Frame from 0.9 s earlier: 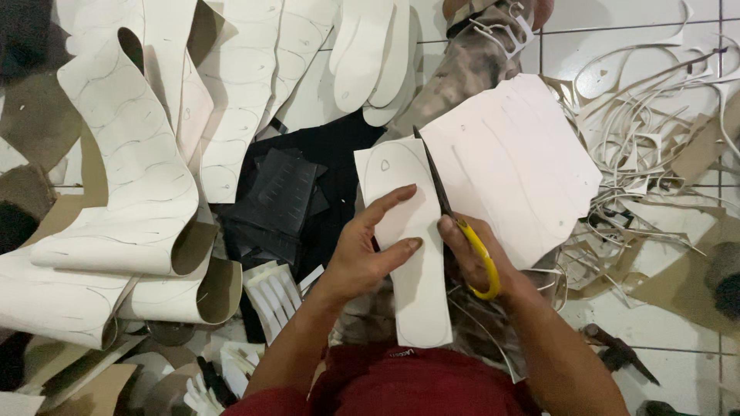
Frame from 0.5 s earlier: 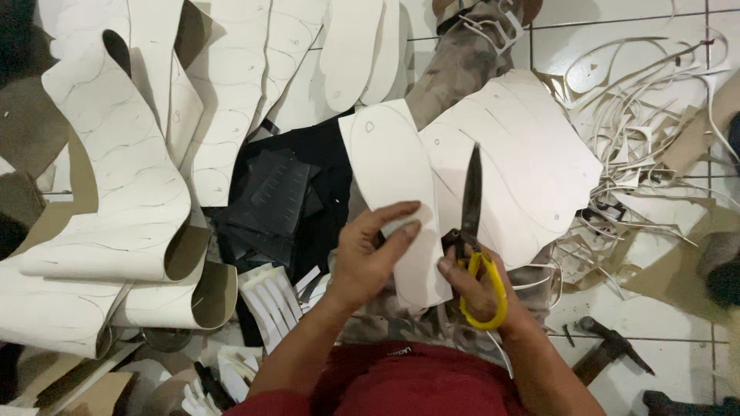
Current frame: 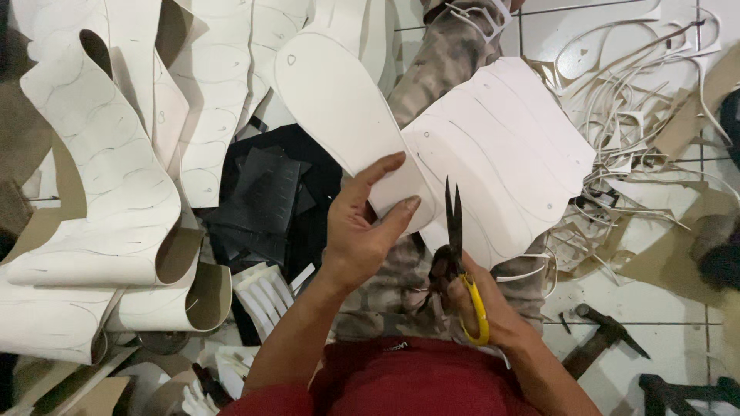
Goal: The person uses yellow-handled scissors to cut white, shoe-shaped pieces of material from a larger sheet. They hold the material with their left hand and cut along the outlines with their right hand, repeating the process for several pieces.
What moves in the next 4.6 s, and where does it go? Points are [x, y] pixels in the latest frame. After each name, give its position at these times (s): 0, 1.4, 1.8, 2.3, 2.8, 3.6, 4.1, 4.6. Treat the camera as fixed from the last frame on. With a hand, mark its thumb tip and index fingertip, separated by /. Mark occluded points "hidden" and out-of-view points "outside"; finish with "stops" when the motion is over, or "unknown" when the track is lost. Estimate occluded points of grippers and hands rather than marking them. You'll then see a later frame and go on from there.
yellow-handled scissors: [459, 268] [461, 273] [463, 266] [462, 268] [477, 274] [473, 253] [465, 260] [472, 250]
white shoe-shaped piece: [356, 131] [379, 156] [393, 155] [393, 163] [413, 185] [425, 207] [404, 196] [423, 219]
left hand: [413, 200]/[399, 158] [414, 202]/[406, 161] [424, 215]/[417, 163] [413, 200]/[408, 161] [434, 214]/[426, 159] [429, 211]/[419, 157] [412, 201]/[397, 150] [435, 221]/[426, 171]
right hand: [453, 276]/[435, 270] [450, 279]/[453, 290] [443, 276]/[435, 260] [446, 274]/[448, 281] [453, 292]/[442, 247] [449, 272]/[440, 242] [454, 269]/[447, 273] [463, 255]/[454, 254]

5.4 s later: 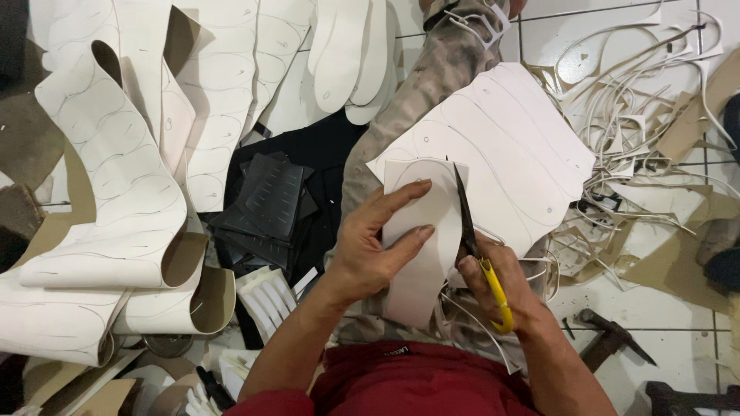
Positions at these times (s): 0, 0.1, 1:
white shoe-shaped piece: [419, 236] [415, 238] [397, 249]
left hand: [430, 229]/[425, 184] [428, 231]/[424, 186] [415, 243]/[431, 197]
right hand: [464, 253]/[456, 264] [465, 253]/[460, 265] [474, 257]/[476, 268]

